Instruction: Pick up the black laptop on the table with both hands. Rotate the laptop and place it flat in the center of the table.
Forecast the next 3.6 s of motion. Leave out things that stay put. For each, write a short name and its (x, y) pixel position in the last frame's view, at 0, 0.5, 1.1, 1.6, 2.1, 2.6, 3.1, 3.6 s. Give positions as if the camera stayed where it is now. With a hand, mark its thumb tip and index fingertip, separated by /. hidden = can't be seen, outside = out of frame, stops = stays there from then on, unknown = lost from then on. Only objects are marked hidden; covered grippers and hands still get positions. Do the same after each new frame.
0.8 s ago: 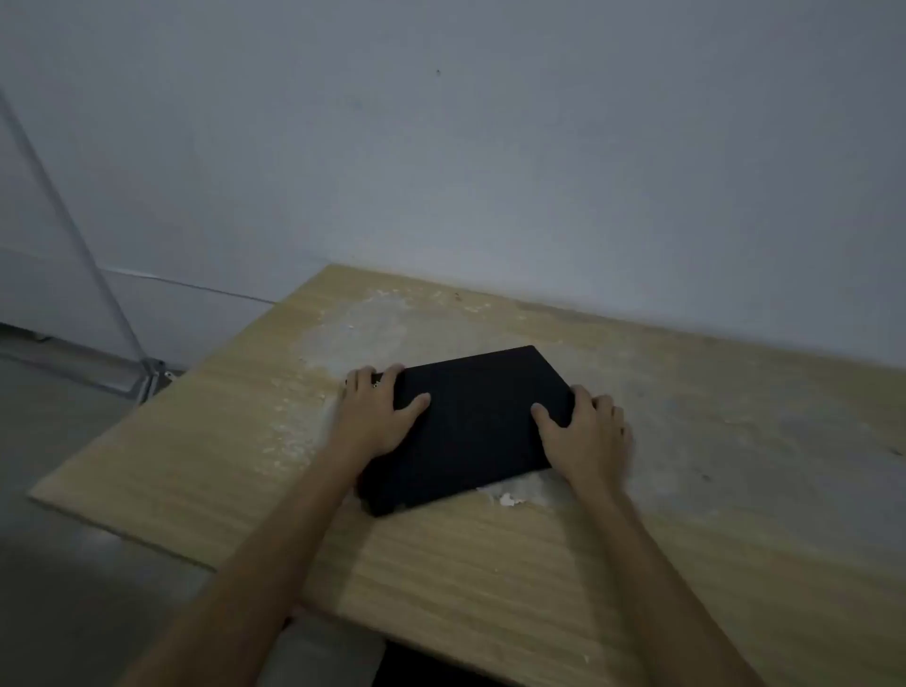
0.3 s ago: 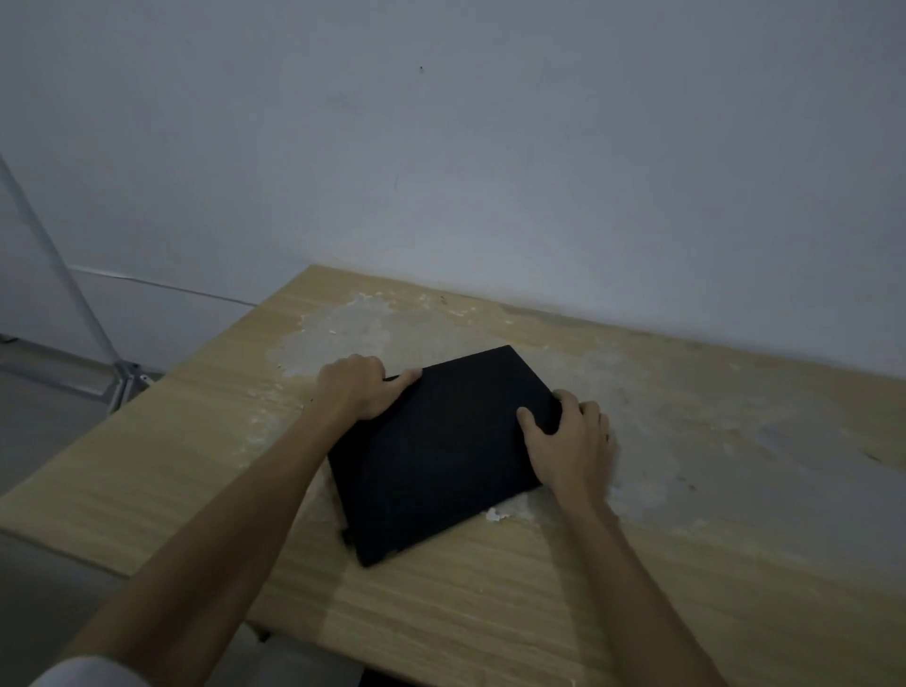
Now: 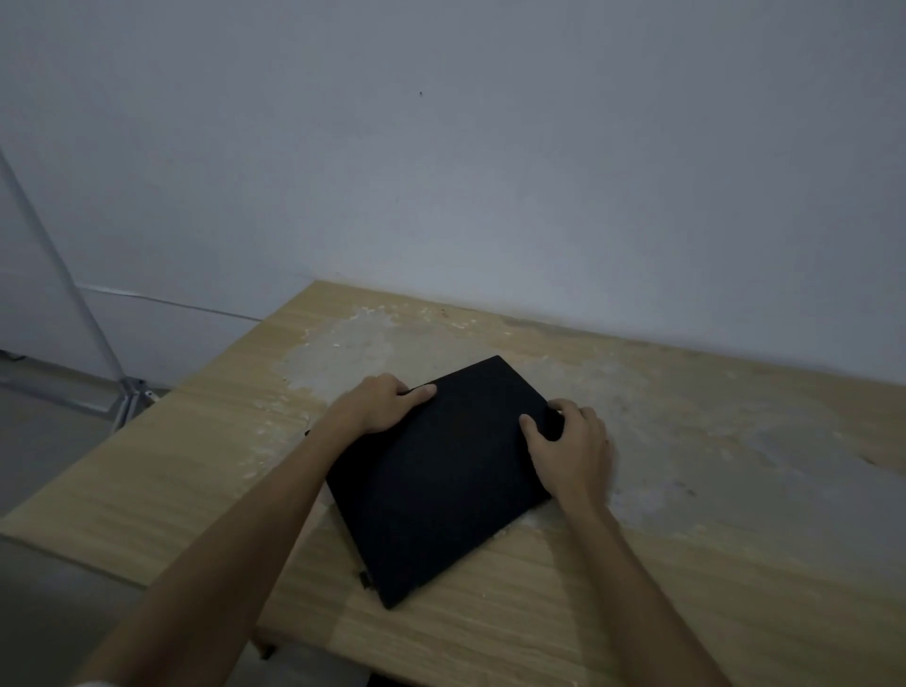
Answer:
black ThinkPad laptop: (440, 472) (467, 402) (526, 371) (563, 393) (562, 357) (594, 397) (593, 385) (590, 382)
left hand: (435, 388)/(411, 423) (401, 333)/(397, 387) (450, 319)/(455, 326) (484, 293)/(481, 301) (456, 279)/(461, 296) (508, 337)/(492, 307) (531, 352)/(523, 331) (536, 346)/(521, 337)
right hand: (525, 415)/(546, 408) (530, 381)/(544, 378) (586, 276)/(601, 328) (545, 285)/(594, 310) (689, 302)/(759, 272) (717, 374)/(708, 385) (685, 368)/(697, 376) (666, 368)/(678, 382)

